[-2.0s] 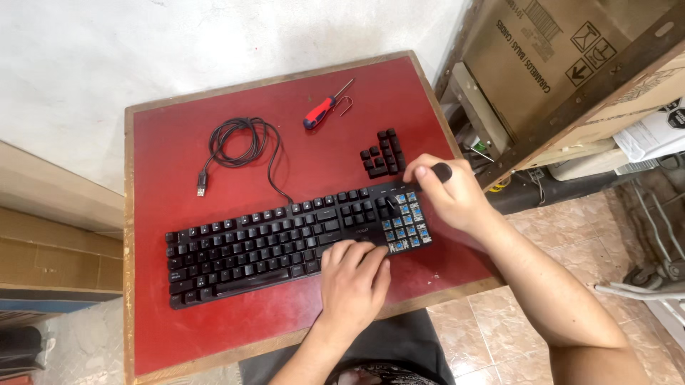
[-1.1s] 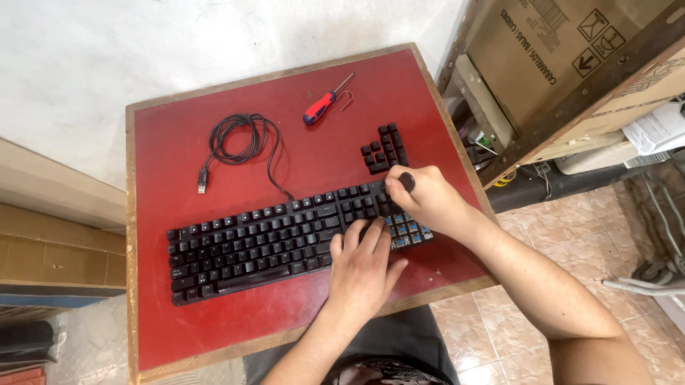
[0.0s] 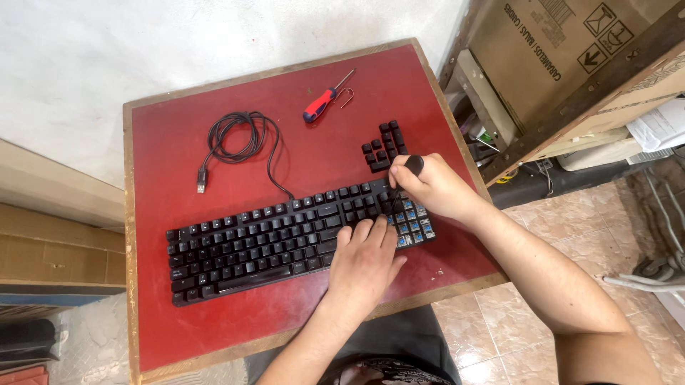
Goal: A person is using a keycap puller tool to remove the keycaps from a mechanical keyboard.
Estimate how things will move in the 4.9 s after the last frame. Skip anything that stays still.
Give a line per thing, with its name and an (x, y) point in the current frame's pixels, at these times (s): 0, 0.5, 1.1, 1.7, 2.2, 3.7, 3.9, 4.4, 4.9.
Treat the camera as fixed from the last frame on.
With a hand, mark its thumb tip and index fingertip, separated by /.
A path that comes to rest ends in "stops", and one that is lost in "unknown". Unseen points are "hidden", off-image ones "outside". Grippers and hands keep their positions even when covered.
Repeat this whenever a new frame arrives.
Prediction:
black wire keycap puller: (410, 169) (416, 170) (432, 199) (435, 196) (390, 212) (439, 149) (443, 174) (414, 197) (417, 176)
black keycap: (386, 206) (389, 204) (388, 232) (373, 228) (364, 223) (361, 136) stops
left hand: (402, 259)/(391, 229) (402, 255)/(392, 230) (394, 239)/(388, 217) (381, 234)/(375, 213) (378, 231)/(357, 208) (399, 245)/(393, 232) (400, 244)/(392, 233) (401, 244)/(393, 226) (406, 242)/(396, 219)
right hand: (394, 165)/(394, 188) (399, 164)/(399, 188) (412, 191)/(407, 218) (413, 189)/(403, 213) (370, 232)/(366, 212) (431, 133)/(405, 154) (428, 159)/(416, 180) (397, 185)/(407, 206) (398, 164)/(408, 190)

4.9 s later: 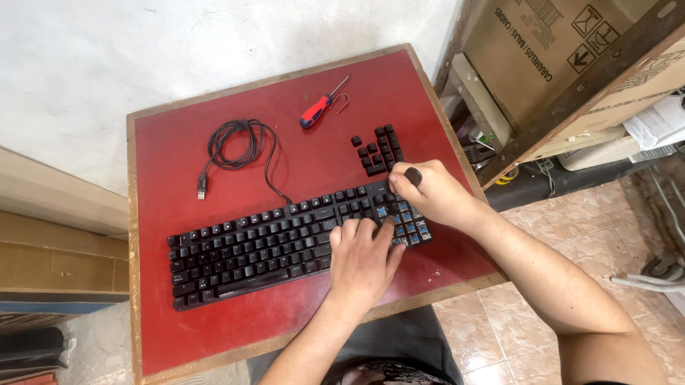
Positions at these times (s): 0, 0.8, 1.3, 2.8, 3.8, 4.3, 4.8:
black wire keycap puller: (410, 179) (414, 171) (425, 174) (390, 207) (375, 114) (366, 124) (359, 135)
black keycap: (393, 207) (393, 207) (396, 208) (367, 214) (366, 135) stops
left hand: (402, 245)/(392, 222) (403, 246)/(389, 222) (400, 244)/(390, 223) (368, 226)/(357, 192) (359, 224)/(366, 214) stops
right hand: (391, 167)/(402, 193) (398, 166)/(400, 192) (407, 167)/(407, 193) (375, 210)/(370, 211) (369, 125)/(367, 124) (366, 131)/(361, 135) (354, 143)/(345, 140)

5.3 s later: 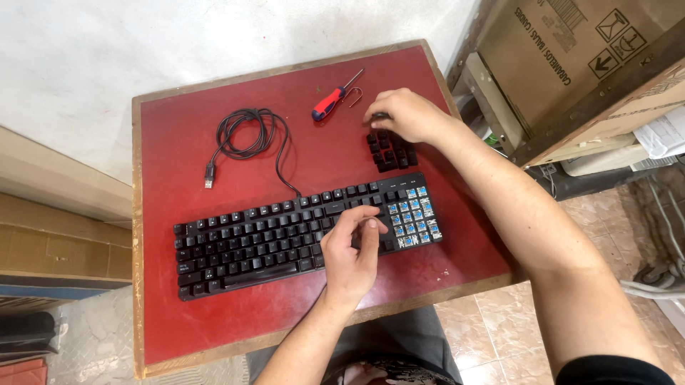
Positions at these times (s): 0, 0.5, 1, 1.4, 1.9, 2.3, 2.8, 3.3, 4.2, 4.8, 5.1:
black wire keycap puller: (381, 115) (446, 115) (431, 174) (401, 191) (412, 158) (414, 151) (413, 151) (428, 171) (442, 178) (400, 222) (411, 122)
black keycap: (391, 196) (391, 196) (391, 196) (391, 196) (391, 196) (391, 193) (389, 190) (389, 219) (363, 220) (370, 221) (382, 142)
left hand: (372, 220)/(380, 211) (373, 221)/(382, 214) (392, 234)/(397, 228) (397, 234)/(396, 229) (411, 242)/(396, 229) (420, 249)/(397, 231) (413, 240)/(392, 233) (398, 222)/(390, 204) (376, 219)/(373, 202) (385, 227)/(355, 187) (387, 225)/(363, 188)
right hand: (372, 124)/(367, 123) (447, 92)/(419, 103) (422, 161)/(412, 173) (388, 184)/(396, 192) (397, 152)/(403, 173) (404, 144)/(407, 166) (400, 145)/(404, 166) (411, 167)/(405, 188) (424, 178)/(406, 186) (379, 232)/(367, 222) (387, 139)/(384, 131)

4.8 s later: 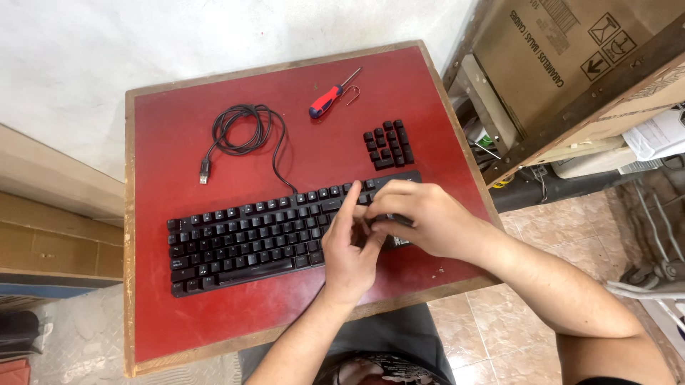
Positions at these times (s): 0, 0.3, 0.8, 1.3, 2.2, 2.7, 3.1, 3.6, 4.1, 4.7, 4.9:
black wire keycap puller: (396, 219) (408, 120) (371, 105) (383, 100) (432, 173) (434, 170) (426, 175) (422, 161) (430, 151) (433, 145) (437, 152)
black keycap: (366, 217) (380, 139) (364, 123) stops
left hand: (381, 224)/(351, 184) (383, 222)/(359, 185) (391, 229)/(394, 213) (406, 237)/(406, 230) (417, 243)/(404, 227) (423, 244)/(399, 206) (419, 243)/(399, 212) (417, 245)/(402, 224) (418, 251)/(402, 223) (418, 250)/(402, 224) (416, 243)/(401, 228)
right hand: (375, 229)/(363, 219) (383, 137)/(380, 129) (364, 119)/(363, 117) (373, 106)/(373, 106) (418, 156)/(414, 174) (420, 150)/(418, 173) (411, 158)/(409, 176) (406, 147)/(410, 168) (417, 137)/(418, 165) (424, 131)/(415, 153) (425, 136)/(416, 159)

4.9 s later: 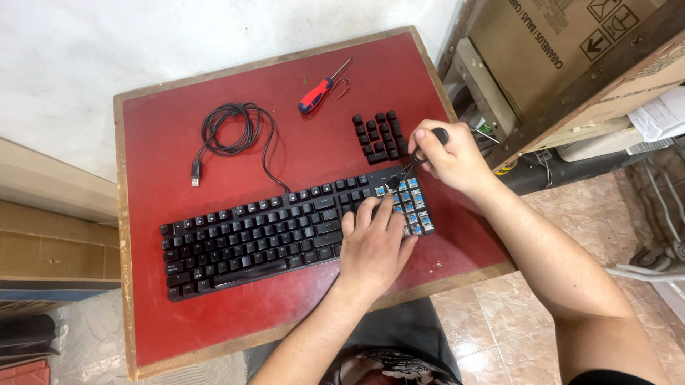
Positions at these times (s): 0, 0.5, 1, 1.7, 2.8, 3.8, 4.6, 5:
black wire keycap puller: (430, 144) (430, 168) (442, 192) (404, 208) (381, 100) (371, 109) (424, 177) (415, 190)
black keycap: (393, 183) (389, 215) (354, 213) (376, 219) (369, 116) stops
left hand: (413, 238)/(397, 223) (396, 218)/(385, 199) (354, 209)/(355, 195) (383, 222)/(369, 220) (389, 229)/(388, 220) (384, 226)/(388, 219) (371, 223)/(380, 219) (370, 225)/(377, 221)
right hand: (417, 129)/(409, 153) (424, 145)/(408, 171) (431, 166)/(416, 193) (380, 225)/(367, 210) (371, 111)/(372, 109) (367, 109)/(352, 112) (409, 178)/(398, 175) (408, 191)/(401, 193)

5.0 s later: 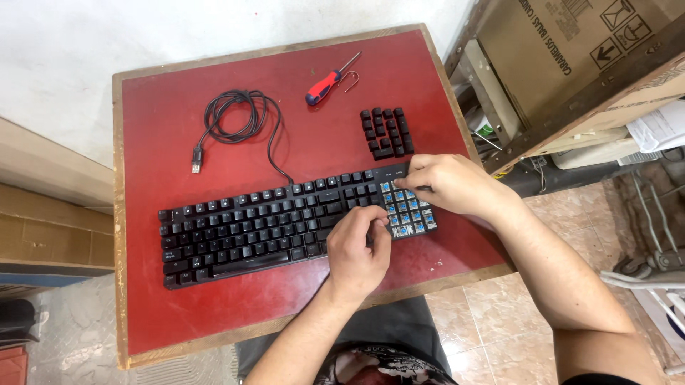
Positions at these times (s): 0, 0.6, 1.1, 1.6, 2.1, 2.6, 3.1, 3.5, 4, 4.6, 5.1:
black wire keycap puller: (422, 187) (431, 188) (493, 196) (460, 242) (453, 246) (496, 244) (422, 233) (409, 240) (412, 239) (415, 218) (415, 214)
left hand: (377, 219)/(385, 216) (373, 219)/(383, 217) (363, 233)/(371, 223) (353, 241)/(364, 235) (351, 240)/(363, 234) (349, 249)/(349, 238) (361, 251)/(359, 231) (362, 251)/(361, 229) (364, 257)/(364, 233) (370, 253)/(372, 238) (385, 265)/(377, 246)
right hand: (415, 188)/(408, 190) (429, 191)/(411, 181) (476, 179)/(455, 172) (438, 235)/(434, 233) (435, 239)/(437, 241) (525, 237)/(492, 205) (412, 213)/(396, 227) (390, 221)/(384, 235) (385, 224)/(386, 236) (392, 203)/(395, 225) (390, 199)/(395, 225)

